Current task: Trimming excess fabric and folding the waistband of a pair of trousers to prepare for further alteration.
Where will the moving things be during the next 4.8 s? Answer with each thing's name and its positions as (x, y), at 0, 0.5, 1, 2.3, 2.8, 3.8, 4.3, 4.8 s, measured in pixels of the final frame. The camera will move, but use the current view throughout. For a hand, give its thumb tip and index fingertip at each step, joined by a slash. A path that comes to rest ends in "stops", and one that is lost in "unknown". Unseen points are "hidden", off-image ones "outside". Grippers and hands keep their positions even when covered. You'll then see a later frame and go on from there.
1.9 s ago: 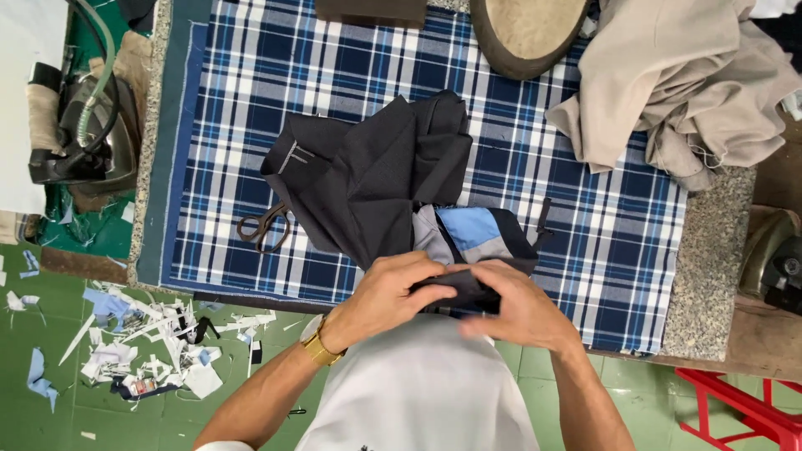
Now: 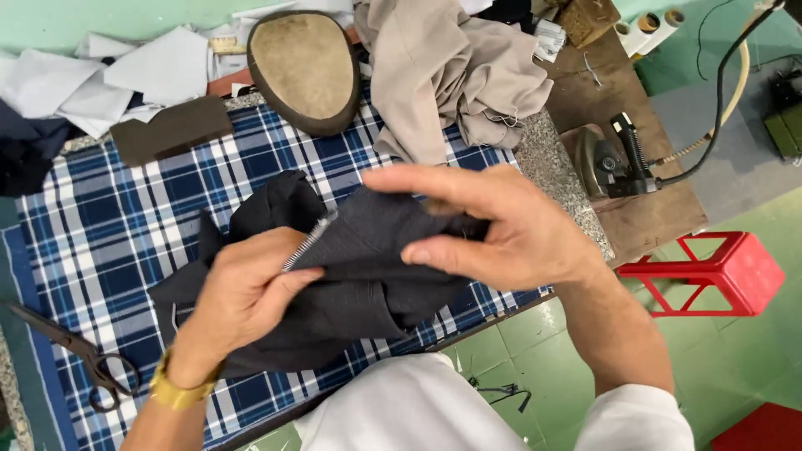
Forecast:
dark gray trousers: (332, 276) (278, 204) (182, 162) (218, 220) (217, 223) (216, 220) stops
left hand: (317, 273)/(316, 276) (187, 210)/(207, 217) (94, 254)/(113, 244) (287, 265)/(285, 259) (307, 281)/(301, 273) (258, 279)/(261, 283) (334, 261)/(335, 264) (321, 262)/(327, 261)

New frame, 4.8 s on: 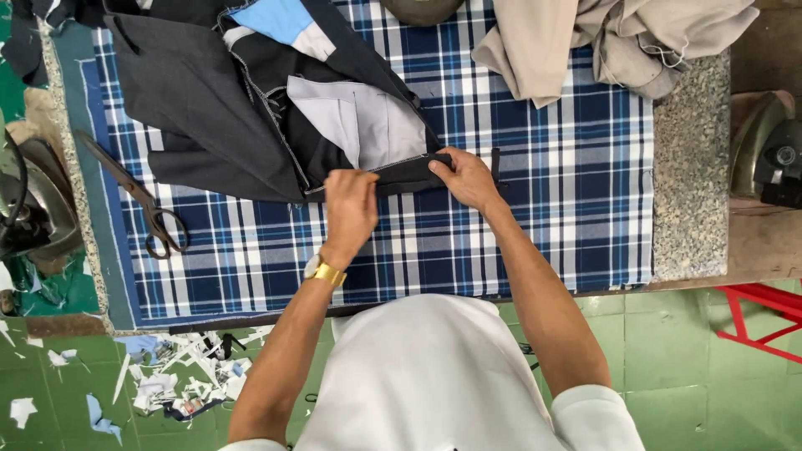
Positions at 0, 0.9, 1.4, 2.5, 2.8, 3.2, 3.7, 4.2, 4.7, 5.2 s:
left hand: (371, 183)/(377, 183) (413, 183)/(414, 176) (371, 175)/(374, 179) (393, 210)/(392, 212) (413, 185)/(413, 181) (425, 192)/(422, 191) (394, 229)/(396, 232) (388, 194)/(384, 191) (400, 242)/(398, 241) (371, 195)/(370, 191)

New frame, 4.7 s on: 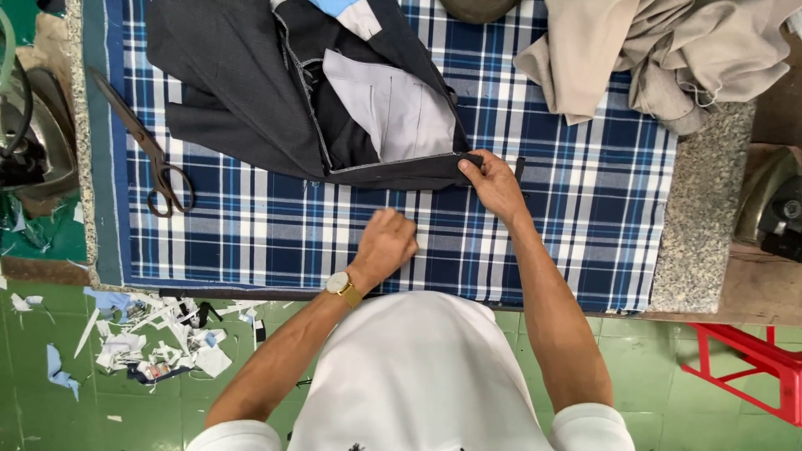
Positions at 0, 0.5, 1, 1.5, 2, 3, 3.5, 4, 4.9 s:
dark gray trousers: (308, 85) (308, 86) (306, 86) (302, 89) (309, 87) (305, 100) stops
left hand: (412, 236)/(410, 235) (392, 184)/(392, 180) (381, 234)/(379, 230) (376, 184)/(366, 164) (391, 194)/(390, 191) (388, 195)/(394, 185) (390, 201)/(396, 193) (375, 200)/(380, 196) (377, 198)/(379, 194)
right hand: (463, 162)/(459, 163) (461, 164)/(458, 167) (465, 154)/(461, 154) (437, 193)/(439, 191) (414, 209)/(413, 201) (416, 207)/(422, 205) (412, 201)/(416, 209) (481, 182)/(484, 187) (410, 191)/(408, 198)

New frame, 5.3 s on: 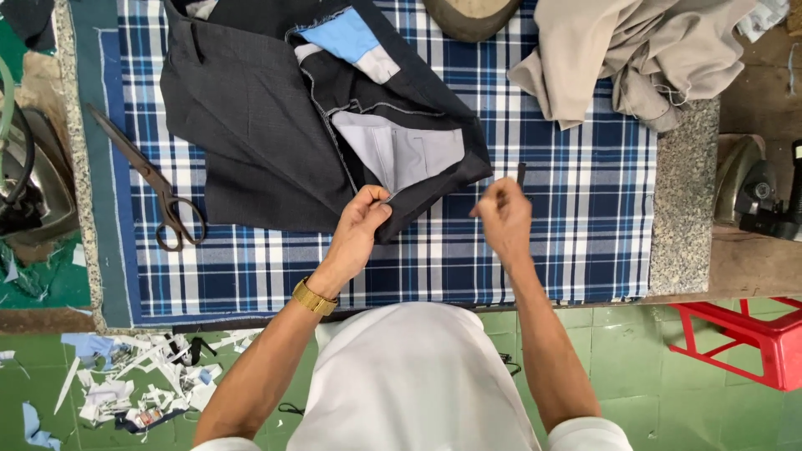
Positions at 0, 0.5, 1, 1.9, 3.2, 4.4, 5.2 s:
left hand: (388, 205)/(388, 200) (416, 206)/(416, 203) (410, 206)/(409, 208) (428, 214)/(421, 205) (427, 215)/(433, 214) (413, 213)/(420, 205) (425, 204)/(430, 198)
right hand: (485, 200)/(483, 201) (452, 211)/(454, 211) (433, 217)/(438, 212) (447, 213)/(450, 203) (442, 210)/(444, 215) (464, 217)/(465, 211) (454, 213)/(455, 210)

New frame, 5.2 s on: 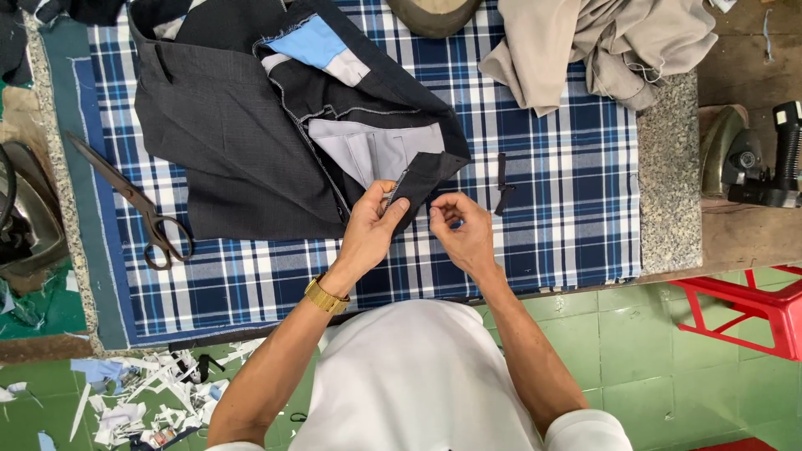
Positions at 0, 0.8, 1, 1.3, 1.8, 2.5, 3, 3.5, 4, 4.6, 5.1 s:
right hand: (432, 209)/(433, 206) (457, 197)/(457, 202) (432, 213)/(435, 213) (428, 211)/(431, 217) (459, 210)/(459, 204) (434, 205)/(437, 211) (436, 208)/(438, 207) (485, 187)/(485, 190) (443, 208)/(446, 198) (463, 189)/(462, 192) (435, 203)/(437, 202)

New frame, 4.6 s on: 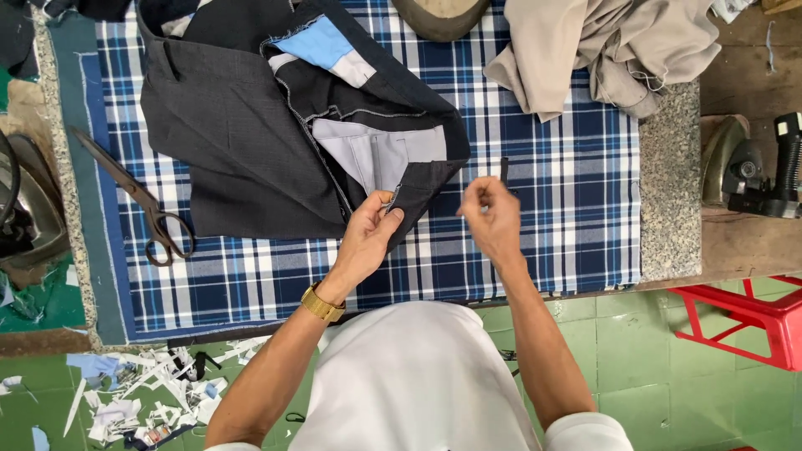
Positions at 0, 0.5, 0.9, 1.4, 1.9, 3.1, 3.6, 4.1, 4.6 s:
left hand: (398, 211)/(404, 205) (402, 216)/(408, 210) (404, 214)/(410, 207) (402, 216)/(409, 209) (400, 218)/(406, 211) (404, 214)/(411, 211) (404, 213)/(409, 209) (417, 205)/(421, 204) (397, 204)/(398, 208)
right hand: (466, 191)/(465, 194) (438, 205)/(440, 204) (429, 218)/(433, 215) (446, 206)/(446, 206) (476, 198)/(473, 201) (431, 210)/(431, 218) (428, 213)/(430, 219) (446, 200)/(444, 214) (456, 159)/(448, 177)

